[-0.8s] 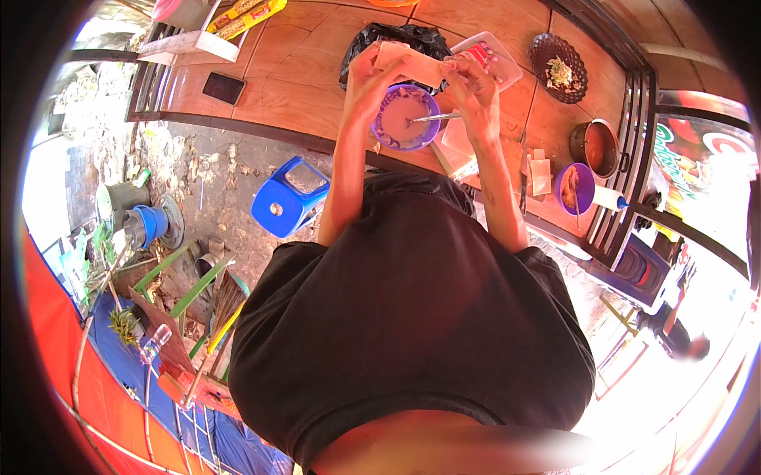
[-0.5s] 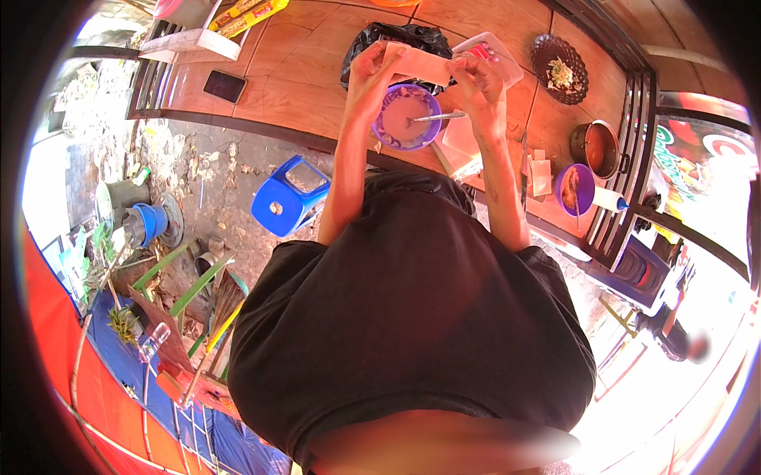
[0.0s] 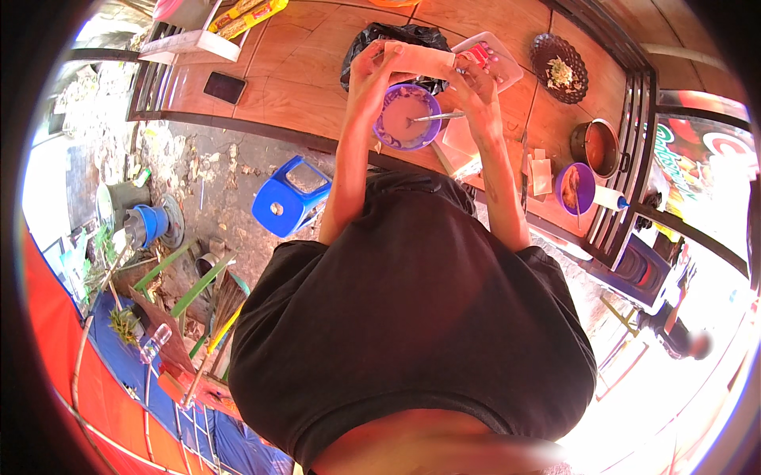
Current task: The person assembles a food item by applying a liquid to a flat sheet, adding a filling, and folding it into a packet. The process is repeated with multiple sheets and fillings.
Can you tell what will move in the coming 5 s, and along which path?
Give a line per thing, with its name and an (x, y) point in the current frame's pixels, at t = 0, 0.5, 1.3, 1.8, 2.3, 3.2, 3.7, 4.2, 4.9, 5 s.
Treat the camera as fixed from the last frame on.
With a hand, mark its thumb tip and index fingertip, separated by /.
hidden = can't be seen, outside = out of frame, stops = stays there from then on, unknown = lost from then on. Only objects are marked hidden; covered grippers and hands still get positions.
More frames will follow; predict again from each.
pale folded pastry wrapper: (420, 61) (421, 82) (417, 75) (418, 69) (408, 71) (374, 76) (383, 85) (401, 95) (388, 83) (388, 83)
metal spoon: (436, 116) (436, 116) (436, 116) (436, 116) (436, 116) (423, 118) (443, 104) (434, 78) (436, 117) (437, 120)
left hand: (401, 49)/(406, 50) (427, 83)/(427, 73) (419, 76)/(419, 68) (423, 69)/(419, 60) (406, 68)/(404, 63) (376, 71)/(374, 65) (385, 78)/(383, 73) (404, 92)/(405, 84) (390, 77)/(387, 69) (389, 77)/(387, 70)
right hand: (448, 69)/(445, 67) (436, 67)/(442, 63) (437, 72)/(443, 64) (429, 81)/(440, 44) (426, 87)/(430, 55) (441, 119)/(435, 114) (490, 100)/(477, 95) (489, 78)/(478, 71) (468, 108)/(457, 107) (462, 111)/(457, 108)

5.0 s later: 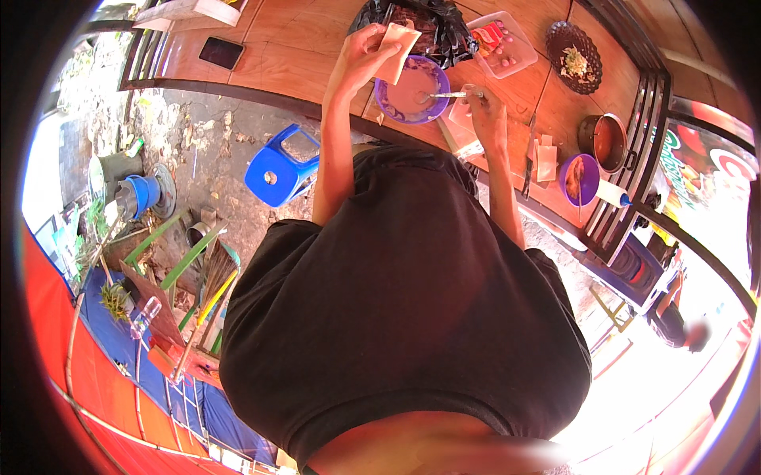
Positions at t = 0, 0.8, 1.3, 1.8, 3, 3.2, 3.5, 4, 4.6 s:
pale folded pastry wrapper: (397, 52) (419, 67) (419, 67) (416, 71) (425, 68) (428, 62) (429, 53) (430, 40) (433, 36)
metal spoon: (448, 95) (444, 76) (444, 76) (444, 76) (444, 76) (444, 76) (444, 76) (444, 76) hidden
left hand: (399, 46)/(396, 39) (422, 54)/(424, 49) (420, 52)/(424, 47) (425, 43)/(423, 47) (421, 40)/(426, 39) (418, 33)/(426, 33) (432, 45)/(434, 39) (429, 39)/(429, 33) (424, 43)/(430, 37)
right hand: (472, 88)/(467, 85) (442, 54)/(440, 47) (449, 58)/(440, 46) (448, 66)/(433, 50) (445, 52)/(442, 49) (449, 46)/(445, 42) (453, 39)/(449, 35) (424, 54)/(448, 26) (415, 67)/(433, 30)

